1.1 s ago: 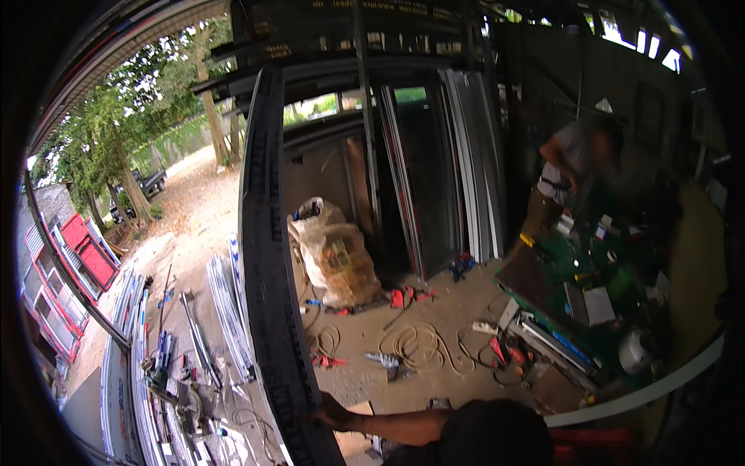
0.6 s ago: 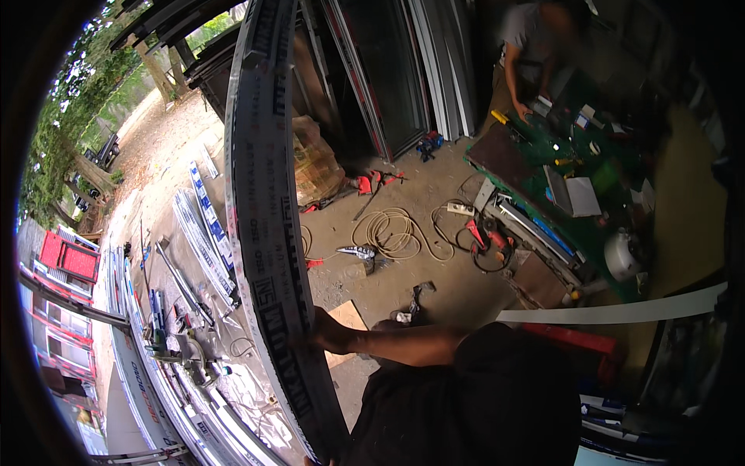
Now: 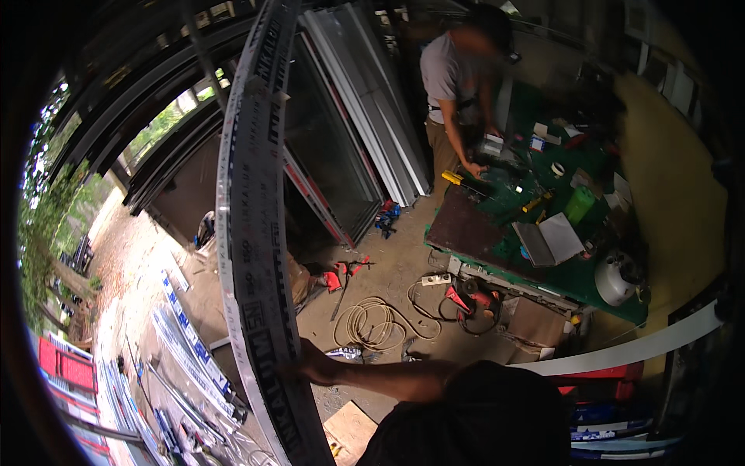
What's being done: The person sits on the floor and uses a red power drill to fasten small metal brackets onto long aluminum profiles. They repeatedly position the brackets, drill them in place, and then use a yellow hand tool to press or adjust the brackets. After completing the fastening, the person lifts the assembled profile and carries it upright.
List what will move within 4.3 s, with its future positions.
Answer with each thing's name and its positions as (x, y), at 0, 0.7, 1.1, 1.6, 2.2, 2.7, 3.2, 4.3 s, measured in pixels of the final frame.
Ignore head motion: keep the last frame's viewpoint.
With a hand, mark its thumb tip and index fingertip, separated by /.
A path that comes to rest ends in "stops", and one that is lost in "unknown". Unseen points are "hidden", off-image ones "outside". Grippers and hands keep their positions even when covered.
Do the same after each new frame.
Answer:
long aluminum profile with printed film: (258, 262) (298, 181) (308, 138) (333, 120) (361, 67) (363, 70) (367, 49) (380, 37)
left hand: outside (292, 373)/(281, 378) (278, 295)/(275, 303) (289, 248)/(288, 258) (337, 172)/(328, 180) (355, 142)/(347, 145) (366, 99)/(359, 104) (351, 59)/(343, 46)
right hand: (272, 367)/(263, 346) (292, 203)/(290, 200) (294, 158)/(296, 157) (322, 138)/(331, 131) (360, 77)/(361, 77) (362, 71)/(369, 69) (364, 47)/(370, 46) (373, 24)/(383, 16)

